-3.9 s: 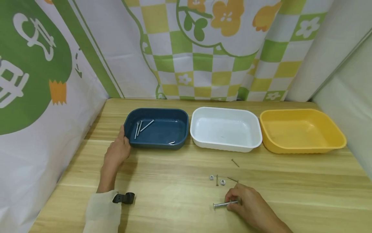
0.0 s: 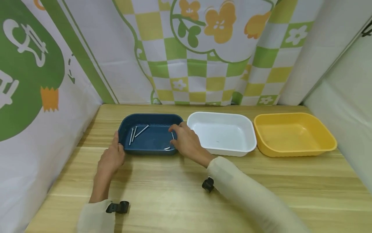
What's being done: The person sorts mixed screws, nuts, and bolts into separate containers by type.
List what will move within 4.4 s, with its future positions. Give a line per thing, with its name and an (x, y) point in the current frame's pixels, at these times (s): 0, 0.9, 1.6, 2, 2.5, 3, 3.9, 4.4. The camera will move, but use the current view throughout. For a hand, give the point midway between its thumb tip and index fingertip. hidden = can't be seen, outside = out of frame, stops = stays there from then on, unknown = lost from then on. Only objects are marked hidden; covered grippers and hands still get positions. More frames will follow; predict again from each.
small dark screw: (231, 167) (231, 167) (231, 167) (231, 167) (231, 167) (231, 167) (226, 169) (224, 158)
left hand: (121, 136) (135, 134) (192, 136) stops
right hand: (173, 136) (201, 137) (235, 147) (248, 155) (243, 162) (231, 164) (228, 169) (224, 160)

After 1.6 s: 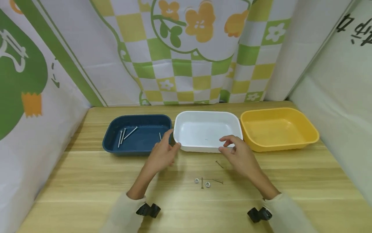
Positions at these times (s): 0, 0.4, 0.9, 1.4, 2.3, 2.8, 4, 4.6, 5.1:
small dark screw: (219, 164) (219, 164) (219, 164) (219, 163) (213, 166) (208, 155) (207, 142) (204, 142) (204, 142)
right hand: (221, 144) (235, 151) (231, 158) (220, 161) (216, 166) (211, 157) (214, 140) (214, 143) (218, 155)

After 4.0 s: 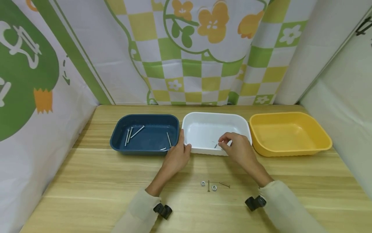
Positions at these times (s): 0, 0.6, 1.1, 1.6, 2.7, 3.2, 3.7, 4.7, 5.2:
thin brass screw: (224, 184) (224, 184) (224, 184) (224, 184) (223, 185) (222, 184) (222, 179) (227, 146) (226, 141)
right hand: (222, 143) (222, 146) (226, 158) (230, 173) (225, 184) (225, 185) (226, 177) (231, 147) (229, 141)

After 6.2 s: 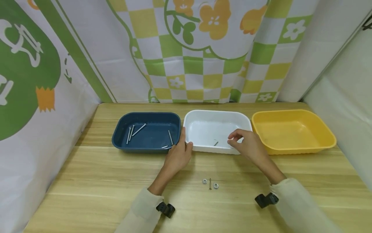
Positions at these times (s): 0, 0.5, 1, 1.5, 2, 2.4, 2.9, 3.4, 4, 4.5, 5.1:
brass screw: (210, 184) (210, 184) (210, 184) (210, 184) (210, 184) (210, 183) (210, 182) (211, 182) (213, 177) (217, 168) (221, 149)
right hand: (231, 140) (230, 145) (231, 160) (219, 173) (212, 180) (211, 182) (211, 183) (212, 182) (215, 177) (220, 168) (224, 150)

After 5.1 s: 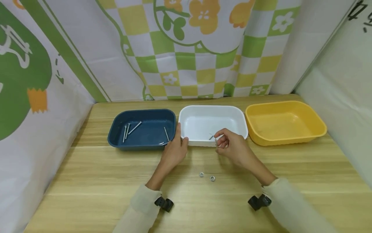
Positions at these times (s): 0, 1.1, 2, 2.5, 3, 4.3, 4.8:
small silver hex nut: (201, 175) (201, 175) (201, 175) (201, 175) (201, 175) (203, 172) (216, 166)
left hand: (185, 129) (185, 128) (190, 135) (196, 159) (200, 168) (206, 174) (220, 168)
right hand: (219, 143) (222, 126) (303, 115) (325, 120) (321, 122) (327, 125) (326, 126)

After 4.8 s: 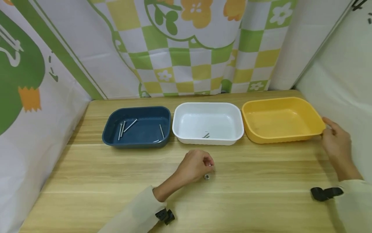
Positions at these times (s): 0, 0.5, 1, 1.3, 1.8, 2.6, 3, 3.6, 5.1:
small silver hex nut: (210, 164) (241, 150) (257, 142) (268, 137) (283, 131) stops
silver hex nut: (207, 177) (207, 177) (207, 177) (207, 177) (207, 177) (207, 177) (207, 177) (207, 177) (249, 139)
left hand: (214, 166) (246, 152) (265, 132) (264, 130) (264, 128) (240, 139) (212, 159) (208, 173) (250, 141)

